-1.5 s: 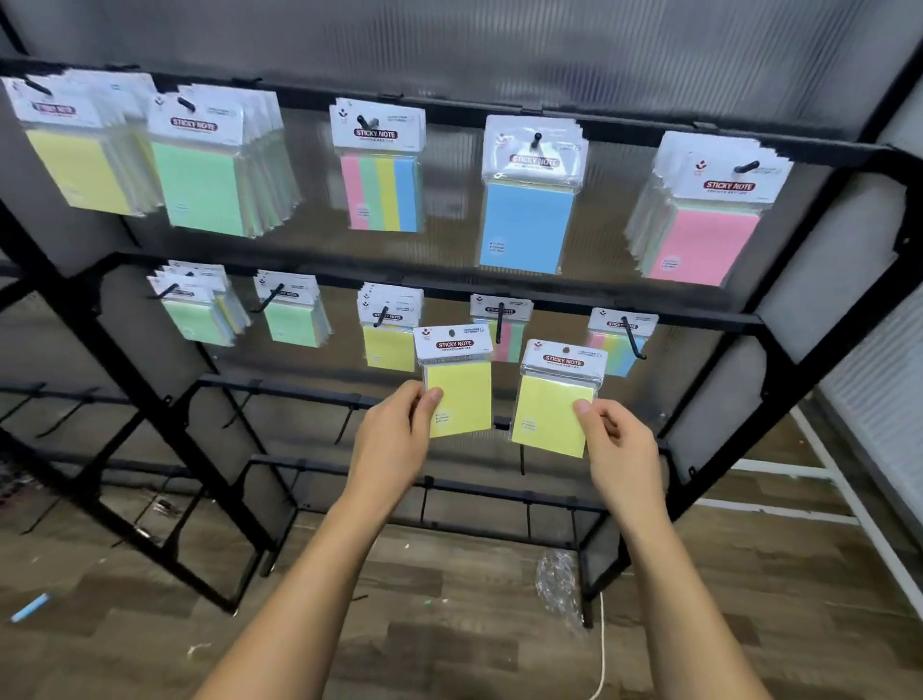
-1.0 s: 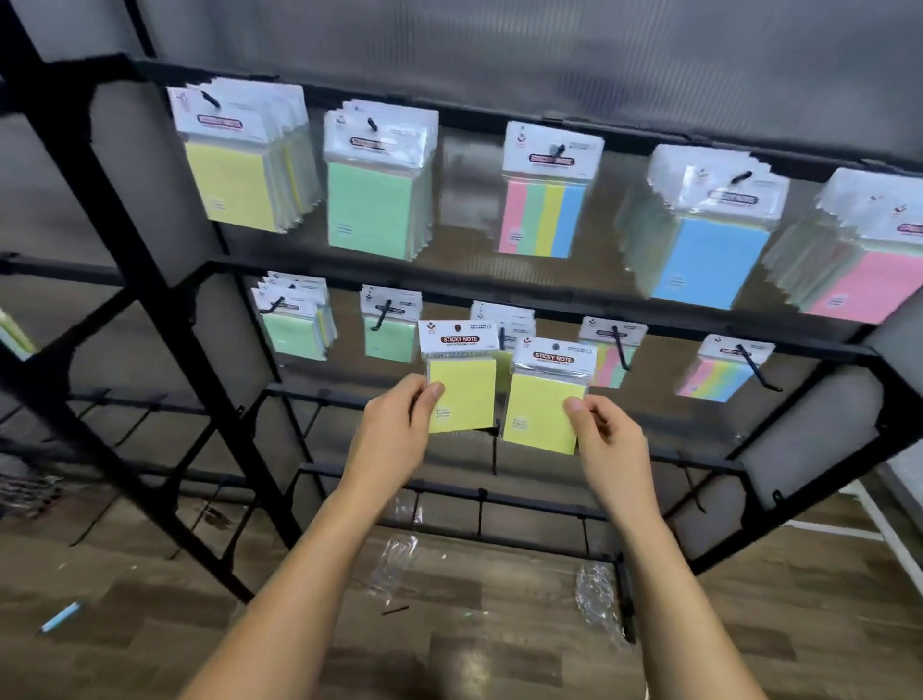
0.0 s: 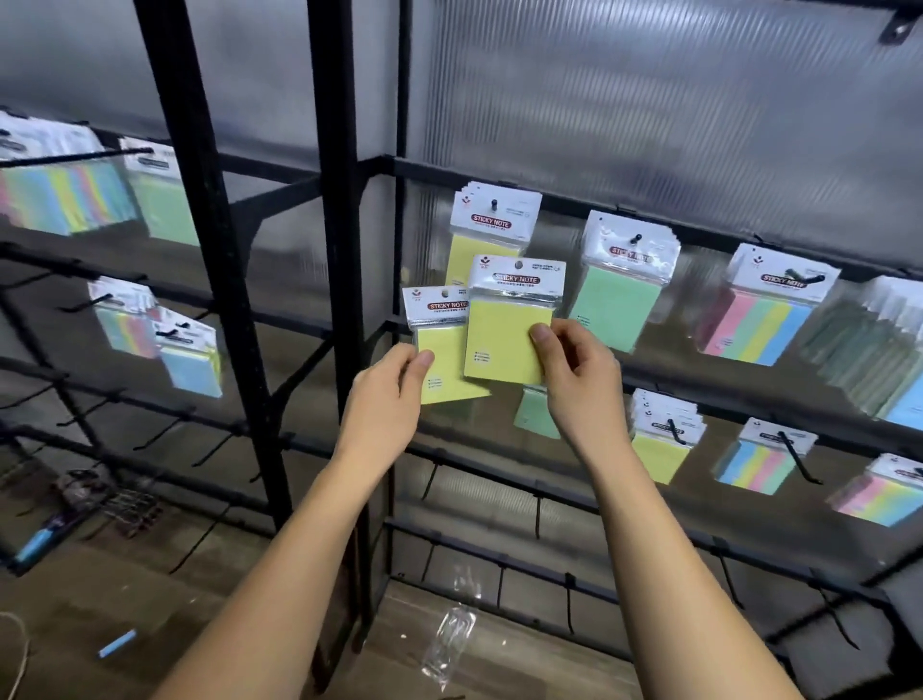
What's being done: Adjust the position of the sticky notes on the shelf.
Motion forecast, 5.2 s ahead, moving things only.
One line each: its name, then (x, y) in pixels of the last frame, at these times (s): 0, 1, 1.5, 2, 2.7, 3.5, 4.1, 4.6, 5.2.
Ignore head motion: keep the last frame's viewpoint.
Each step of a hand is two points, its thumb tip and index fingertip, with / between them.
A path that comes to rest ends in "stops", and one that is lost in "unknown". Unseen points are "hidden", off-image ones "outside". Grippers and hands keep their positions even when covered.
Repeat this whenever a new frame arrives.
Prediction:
yellow sticky note pack: (511, 322) (470, 255) (475, 244) (475, 244) hidden hidden hidden hidden hidden
yellow sticky note pack: (441, 343) (407, 353) (413, 350) (470, 310) (481, 253) (486, 254) stops
green sticky note pack: (537, 414) (537, 414) (537, 414) (537, 414) (537, 414) (537, 414) (537, 414) (537, 414) (547, 398)
left hand: (422, 353)/(414, 385) (377, 358)/(375, 391) (384, 360)/(378, 392) (438, 318)/(432, 346) (418, 317)/(422, 339) (449, 249)/(437, 278) (470, 247)/(455, 274) (456, 375)/(447, 388) (445, 407)/(420, 387)
right hand: (536, 327)/(531, 350) (511, 258)/(509, 294) (486, 322)/(474, 353) (495, 313)/(496, 331) (508, 255)/(505, 281) (515, 258)/(527, 272) (515, 257)/(520, 279) (503, 382)/(509, 406) (540, 420)/(565, 415)

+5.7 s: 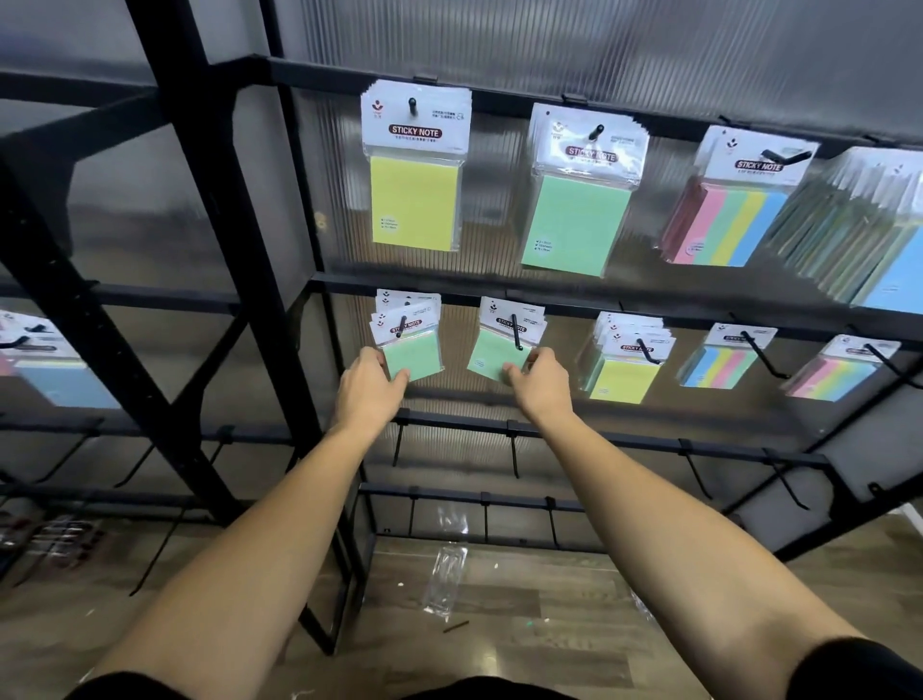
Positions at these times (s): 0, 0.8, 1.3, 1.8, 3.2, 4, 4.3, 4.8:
green sticky note pack: (410, 342) (415, 373) (454, 348) (477, 310) (478, 304) (570, 358) (670, 353) (615, 299)
green sticky note pack: (505, 341) (517, 380) (581, 361) (609, 198) (599, 191) (586, 196) stops
left hand: (404, 370)/(384, 365) (399, 377)/(396, 409) (427, 359)/(418, 405) (447, 317)/(437, 362) (450, 311)/(448, 353) (554, 365)/(539, 398) (659, 358)/(656, 391) (580, 327)/(576, 349)
right hand: (509, 364)/(529, 360) (538, 367)/(532, 387) (612, 352)/(593, 365) (649, 208)/(623, 225) (648, 192)/(664, 245) (638, 362)/(623, 382) (732, 356)/(707, 383) (673, 300)/(659, 327)

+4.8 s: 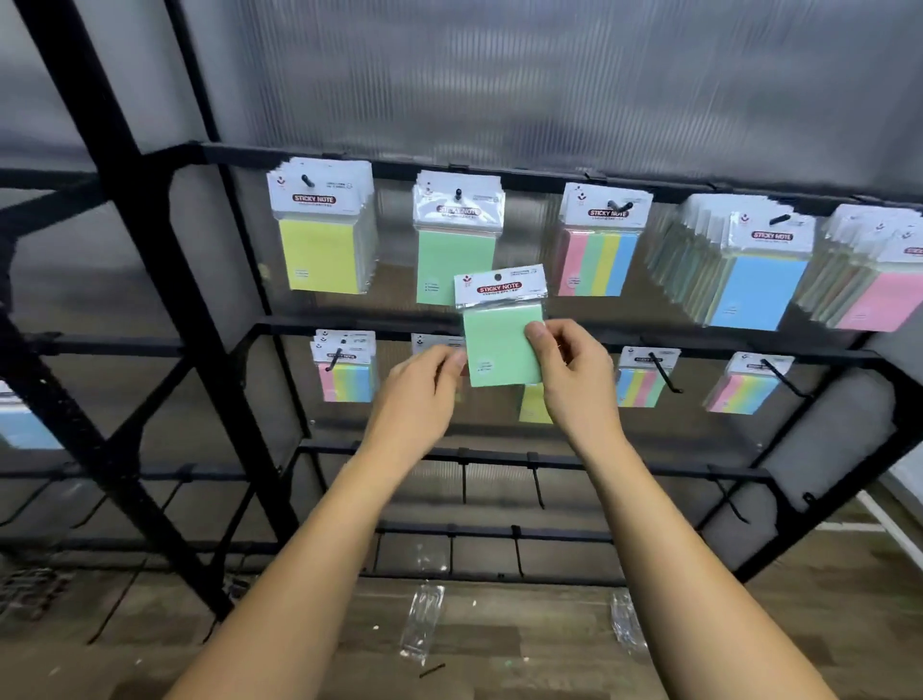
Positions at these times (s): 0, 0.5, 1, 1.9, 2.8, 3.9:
green sticky note pack: (502, 328) (452, 242) (451, 247) (453, 239) (455, 249) (455, 249)
yellow sticky note pack: (434, 348) (434, 348) (434, 348) (434, 348) (434, 348) (443, 365)
left hand: (458, 353)/(462, 373) (395, 351)/(392, 372) (393, 297)/(388, 320) (422, 223)/(408, 253) (440, 397)/(429, 413) (443, 386)/(416, 392)
right hand: (532, 327)/(526, 350) (487, 239)/(481, 279) (478, 253)/(483, 299) (484, 225)/(492, 252) (520, 409)/(528, 428) (542, 404)/(562, 424)

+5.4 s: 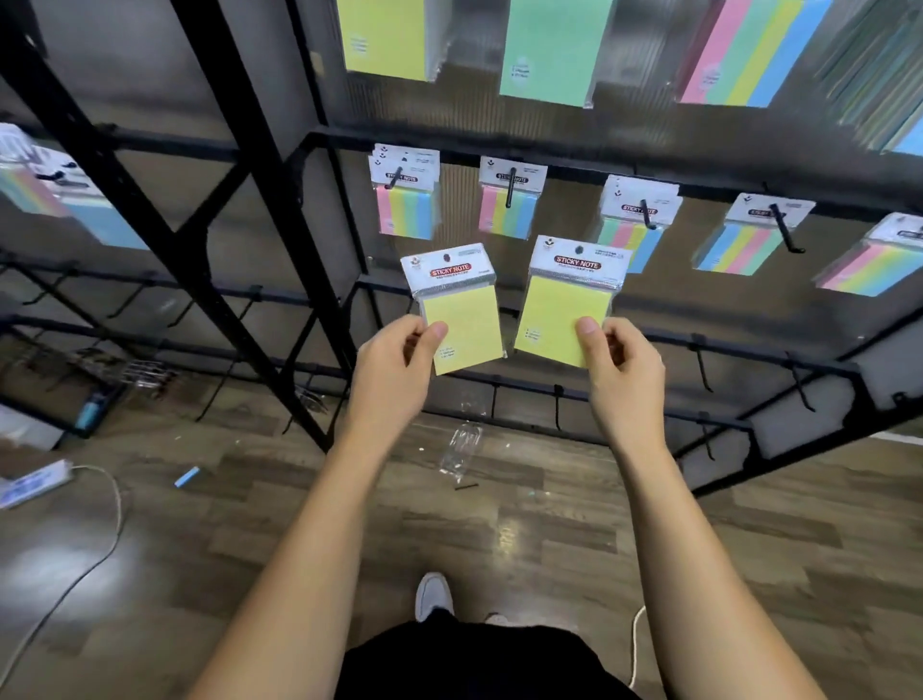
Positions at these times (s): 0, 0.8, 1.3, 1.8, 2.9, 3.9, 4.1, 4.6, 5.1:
yellow sticky note pack: (457, 309) (403, 269) (316, 104) (305, 61) (296, 134) outside outside outside outside
yellow sticky note pack: (568, 303) (499, 253) (339, 55) outside outside hidden hidden hidden hidden
left hand: (438, 324)/(418, 361) (381, 286)/(372, 324) (288, 119)/(279, 168) (272, 40)/(262, 99) (252, 121)/(265, 163) (307, 77)/(321, 119) (315, 87)/(325, 123) (324, 98)/(334, 129) (344, 151)/(343, 179)
right hand: (585, 321)/(599, 362) (532, 278)/(542, 323) (426, 111)/(429, 169) outside/(378, 26) (402, 22)/(400, 88) outside/(361, 7) outside/(382, 14) outside/(400, 50) (407, 91)/(408, 142)

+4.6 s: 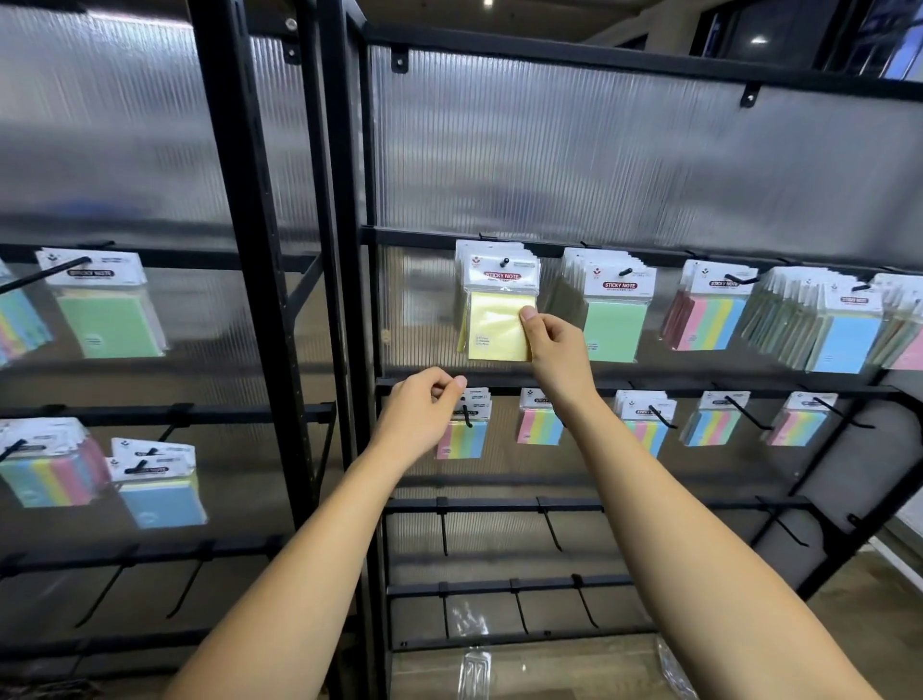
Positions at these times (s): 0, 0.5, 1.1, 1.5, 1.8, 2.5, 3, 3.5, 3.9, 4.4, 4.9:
multicolor striped sticky note pack: (464, 429) (464, 429) (464, 429) (463, 426) (470, 433) (479, 461) (559, 464) (668, 423) (697, 402) (706, 393) (686, 388)
multicolor striped sticky note pack: (539, 420) (539, 420) (539, 420) (541, 418) (542, 425) (566, 461) (618, 452) (737, 397) (782, 347) (761, 320) (735, 316)
left hand: (460, 375)/(459, 393) (459, 406)/(455, 427) (453, 446)/(433, 444) (458, 443)/(436, 442) (467, 445)/(448, 449) (467, 474)/(466, 495) (544, 473)/(541, 492) (650, 432)/(655, 455) (691, 413)/(694, 428) (698, 402)/(707, 424) (685, 396)/(684, 415)
right hand: (526, 308)/(536, 347) (513, 362)/(506, 393) (544, 433)/(557, 434) (541, 433)/(555, 430) (543, 433)/(563, 440) (589, 468)/(583, 487) (645, 460)/(638, 480) (763, 404)/(742, 413) (804, 356)/(780, 364) (782, 327)/(756, 331) (753, 322)/(730, 328)

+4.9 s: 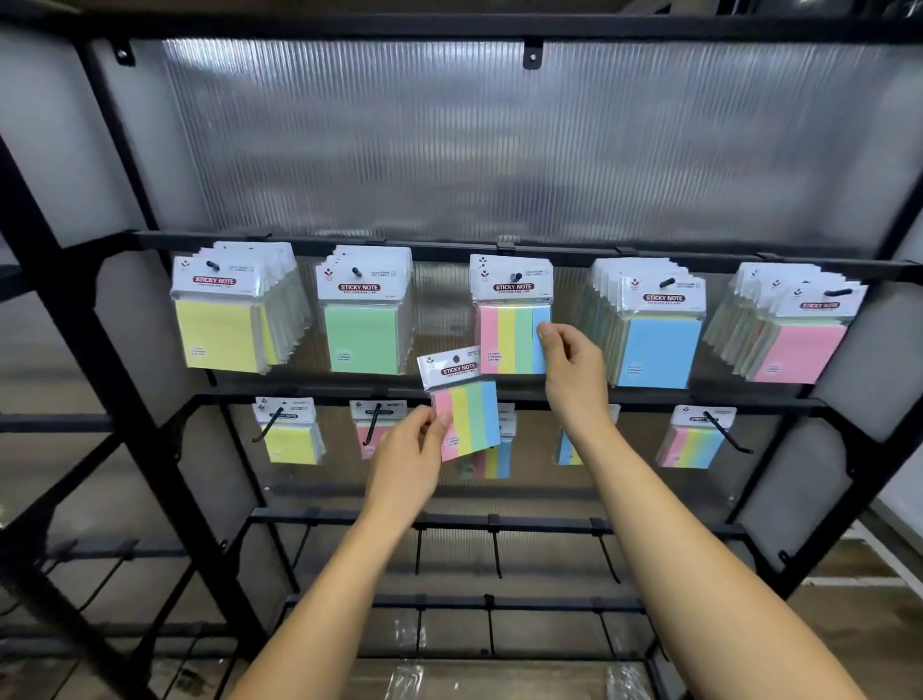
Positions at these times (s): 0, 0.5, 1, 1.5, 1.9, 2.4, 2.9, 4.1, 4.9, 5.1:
multicolor striped sticky note pack: (461, 404) (460, 421) (487, 413) (517, 316) (516, 322) (509, 312) stops
multicolor striped sticky note pack: (495, 453) (495, 453) (495, 453) (495, 453) (495, 453) (495, 453) (495, 453) (491, 451) (488, 499) (483, 503)
multicolor striped sticky note pack: (570, 447) (570, 447) (570, 447) (570, 447) (570, 447) (570, 447) (570, 447) (578, 438) (596, 486) (581, 486)
left hand: (446, 415)/(448, 437) (439, 433)/(443, 452) (466, 431)/(464, 455) (458, 402)/(463, 425) (458, 401)/(463, 423) (465, 439)/(460, 456) (477, 483)/(464, 491) (489, 470)/(472, 479) (475, 505)/(460, 538) (465, 504)/(453, 540)
right hand: (547, 326)/(530, 333) (514, 401)/(503, 423) (514, 419)/(510, 434) (545, 330)/(534, 346) (546, 334)/(536, 351) (531, 409)/(521, 429) (578, 490)/(580, 507) (585, 451)/(604, 459) (615, 486)/(629, 524) (605, 489)/(607, 522)

